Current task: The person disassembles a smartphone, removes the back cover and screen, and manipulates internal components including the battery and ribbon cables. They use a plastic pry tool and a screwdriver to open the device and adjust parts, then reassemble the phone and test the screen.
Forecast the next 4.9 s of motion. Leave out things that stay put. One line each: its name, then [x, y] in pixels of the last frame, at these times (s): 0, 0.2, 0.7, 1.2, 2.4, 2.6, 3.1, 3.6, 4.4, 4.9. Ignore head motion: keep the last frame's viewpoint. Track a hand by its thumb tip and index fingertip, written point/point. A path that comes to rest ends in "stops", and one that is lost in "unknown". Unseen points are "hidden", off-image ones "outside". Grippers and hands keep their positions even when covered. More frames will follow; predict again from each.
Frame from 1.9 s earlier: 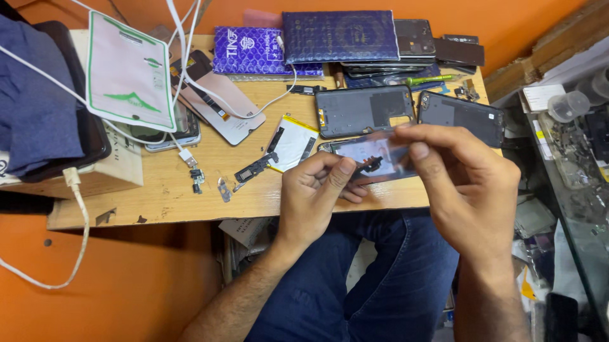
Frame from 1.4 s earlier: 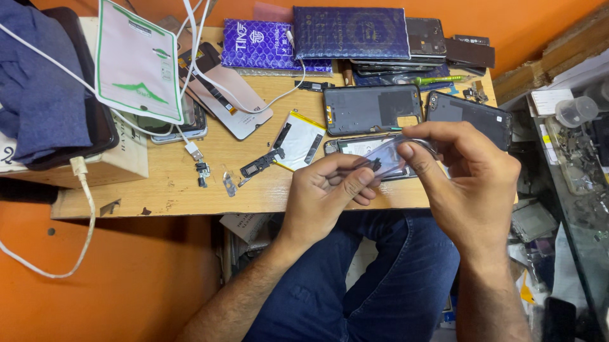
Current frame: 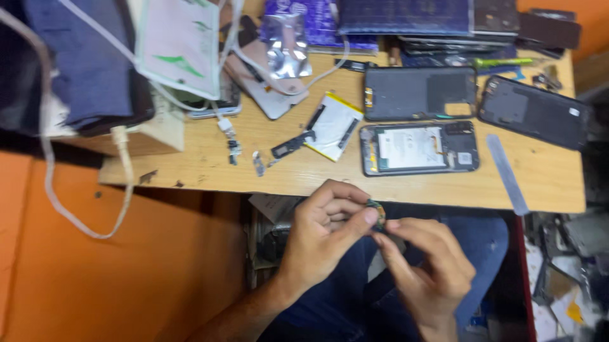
small green circuit board: [377, 215] [371, 217] [375, 222] [350, 159] [361, 156] [363, 155] [363, 162] [361, 159] [360, 152] [361, 152]
opened smartphone with exposed battery: [419, 148] [419, 148] [419, 148] [419, 148] [419, 148] [419, 148] [433, 138] [437, 143] [444, 137] [436, 136]
left hand: [373, 214]/[367, 198] [360, 212]/[359, 208] [358, 210]/[360, 211] [337, 160]/[333, 148] [350, 165]/[354, 134] [349, 164]/[355, 134] [351, 138]/[358, 122] [359, 134]/[356, 125] [368, 131]/[366, 124] [353, 159]/[356, 141]
right hand: [378, 233]/[399, 223] [370, 231]/[385, 227] [371, 236]/[386, 233] [347, 181]/[355, 174] [356, 169]/[366, 166] [359, 170]/[368, 169] [363, 175]/[373, 172] [358, 174]/[366, 170] [354, 166]/[362, 160] [357, 167]/[364, 161]

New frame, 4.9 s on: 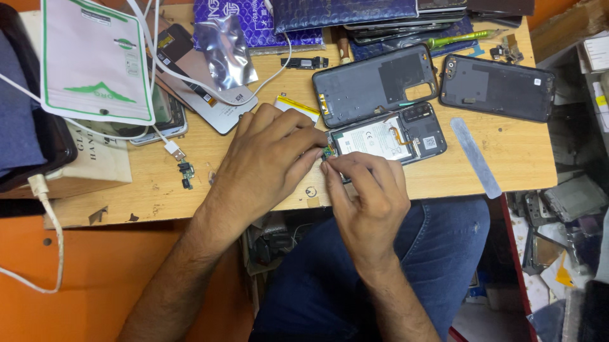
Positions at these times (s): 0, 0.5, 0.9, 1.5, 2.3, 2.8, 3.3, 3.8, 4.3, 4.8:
left hand: [321, 159]/[322, 140] [322, 159]/[323, 139] [319, 157]/[324, 139] [313, 162]/[321, 148] [311, 169]/[324, 148] [310, 166]/[323, 147] [305, 166]/[321, 148] [313, 171]/[321, 151] [300, 165]/[322, 147] [301, 170]/[323, 149]
right hand: [327, 166]/[333, 160] [338, 176]/[339, 164] [336, 177]/[334, 163] [333, 183]/[333, 164] [331, 187]/[337, 163] [333, 187]/[334, 167] [334, 190]/[334, 167] stops

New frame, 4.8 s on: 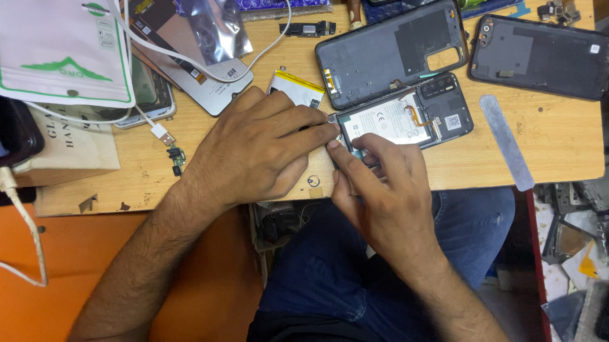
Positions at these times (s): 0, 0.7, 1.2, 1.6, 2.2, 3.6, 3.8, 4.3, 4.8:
small green circuit board: [340, 139] [338, 149] [335, 143] [343, 172] [363, 172] [374, 160] [373, 159] [377, 158] [382, 162]
opened smartphone with exposed battery: [402, 119] [400, 119] [399, 119] [400, 132] [412, 132] [426, 124] [428, 124] [431, 123] [434, 125]
left hand: [305, 152]/[329, 129] [316, 158]/[330, 130] [319, 150]/[331, 127] [322, 177]/[332, 155] [346, 190]/[352, 157] [368, 165]/[369, 144] [372, 166]/[373, 141] [366, 165]/[366, 146] [375, 163]/[379, 143]
right hand: [339, 177]/[331, 146] [340, 176]/[344, 154] [338, 177]/[333, 151] [337, 203]/[342, 178] [359, 189]/[366, 180] [370, 177]/[379, 164] [371, 179]/[383, 165] [372, 181]/[383, 166] [376, 185]/[397, 169]

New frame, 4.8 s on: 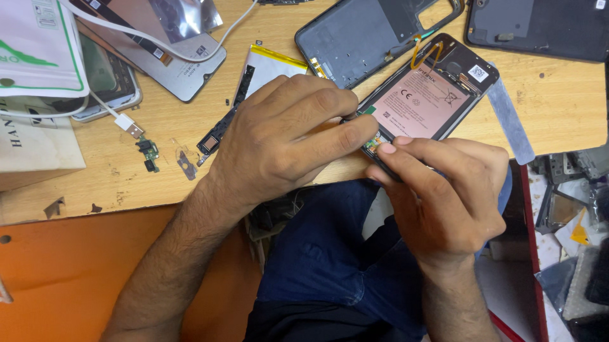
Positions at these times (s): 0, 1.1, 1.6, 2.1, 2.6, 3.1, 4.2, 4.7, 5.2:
small green circuit board: [375, 143] hidden [341, 144] stops
opened smartphone with exposed battery: [428, 98] [416, 101] [406, 102] [405, 104] [390, 106] stops
yellow-green screwdriver: outside outside outside outside outside outside [512, 58] [504, 71] [512, 84]
left hand: [367, 144]/[370, 121] [358, 153]/[357, 132] [344, 140]/[340, 140] [334, 151]/[340, 141] [327, 164]/[332, 144] [338, 164]/[337, 137] [342, 180]/[345, 142] stops
right hand: [369, 166]/[390, 149] [347, 158]/[376, 147] [399, 140]/[408, 122] [400, 139]/[408, 125] [481, 117]/[488, 100] outside [455, 88]/[544, 36] [460, 94]/[537, 52] [479, 87]/[541, 56]

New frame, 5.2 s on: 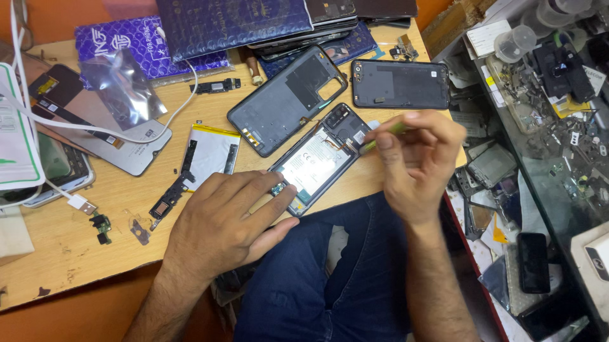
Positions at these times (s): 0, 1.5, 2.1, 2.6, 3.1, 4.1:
opened smartphone with exposed battery: [320, 159] [331, 148] [317, 161] [317, 161] [317, 161] [320, 153]
black back cover with large camera cutout: [287, 100] [287, 100] [287, 100] [303, 87] [296, 101] [289, 100]
yellow-green screwdriver: [388, 134] [416, 120] [387, 181] [410, 167] [330, 89] [408, 135]
small metal bracket: [353, 149] [357, 161] [361, 169] [333, 133] [299, 91] [305, 93]
left hand: [293, 225]/[289, 191] [346, 178]/[338, 149] [302, 150]/[292, 143] [298, 93]/[283, 90] [289, 105]/[281, 89] [331, 210]/[325, 192]
right hand: [379, 135]/[409, 111] [392, 131]/[462, 99] [381, 182]/[377, 163] [385, 148]/[388, 137] [319, 87]/[308, 62] [383, 150]/[356, 140]

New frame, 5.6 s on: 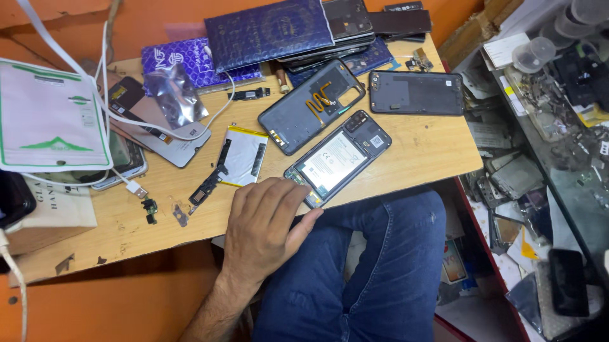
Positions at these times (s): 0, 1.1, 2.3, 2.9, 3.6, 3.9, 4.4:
opened smartphone with exposed battery: [338, 159] [338, 164] [399, 111] [331, 93] [325, 102] stops
yellow-green screwdriver: hidden [369, 57] [385, 52] stops
left hand: [320, 215]/[305, 188] [305, 208]/[309, 195] [298, 134]/[284, 109] [350, 137]/[342, 91] [347, 142]/[342, 99] [348, 145]/[343, 103] [347, 147]/[343, 105]
right hand: [538, 254]/[545, 246] [379, 60]/[375, 45] [355, 160]/[361, 134] [344, 156]/[346, 138] [359, 108]/[355, 106] [360, 111]/[356, 109] [357, 113]/[354, 109]

